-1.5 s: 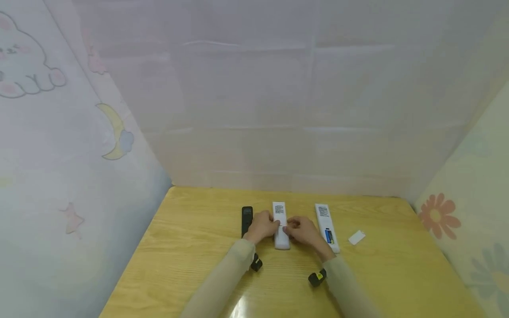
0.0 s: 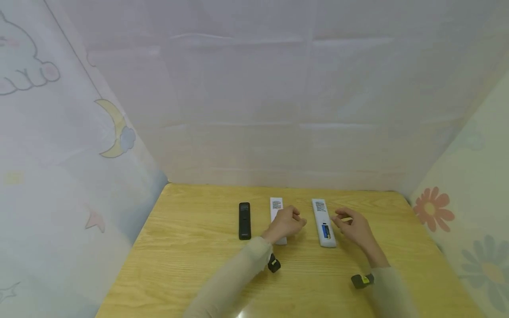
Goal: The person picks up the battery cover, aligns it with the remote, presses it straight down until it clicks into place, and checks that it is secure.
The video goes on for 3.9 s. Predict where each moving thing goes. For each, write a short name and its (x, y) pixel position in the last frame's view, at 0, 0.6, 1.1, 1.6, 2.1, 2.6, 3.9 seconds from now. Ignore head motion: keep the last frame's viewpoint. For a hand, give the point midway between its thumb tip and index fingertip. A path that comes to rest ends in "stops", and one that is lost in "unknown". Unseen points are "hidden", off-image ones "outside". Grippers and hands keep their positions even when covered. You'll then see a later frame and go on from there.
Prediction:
left hand: (309, 219) (318, 221) (326, 226) (331, 226) (331, 227) (333, 228) (328, 230)
right hand: (340, 216) (355, 222) (358, 226) stops

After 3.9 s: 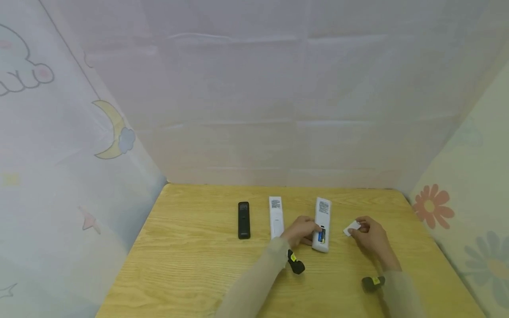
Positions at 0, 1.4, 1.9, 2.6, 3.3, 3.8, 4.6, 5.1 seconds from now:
white remote control: (322, 224) (304, 210) (300, 207) stops
white battery cover: (352, 228) (339, 212) (327, 208) (320, 206) (316, 206) (311, 206) (306, 208) (303, 211)
left hand: (328, 228) (306, 210) (302, 207) stops
right hand: (360, 227) (349, 208) (336, 203) (330, 202) (325, 202) (320, 201) (315, 203) (311, 205)

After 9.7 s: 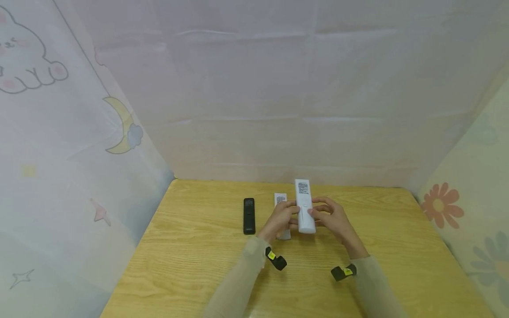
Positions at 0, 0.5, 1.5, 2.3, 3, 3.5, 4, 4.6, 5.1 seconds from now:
white remote control: (305, 206) (305, 206) (307, 205) (309, 206) (313, 211) (315, 213) stops
white battery cover: (305, 216) (307, 217) (309, 216) (311, 218) (314, 223) (317, 225) stops
left hand: (306, 205) (307, 205) (309, 206) (311, 207) (315, 212) (317, 216) stops
right hand: (316, 207) (317, 207) (314, 205) (317, 205) (325, 212) (327, 215) stops

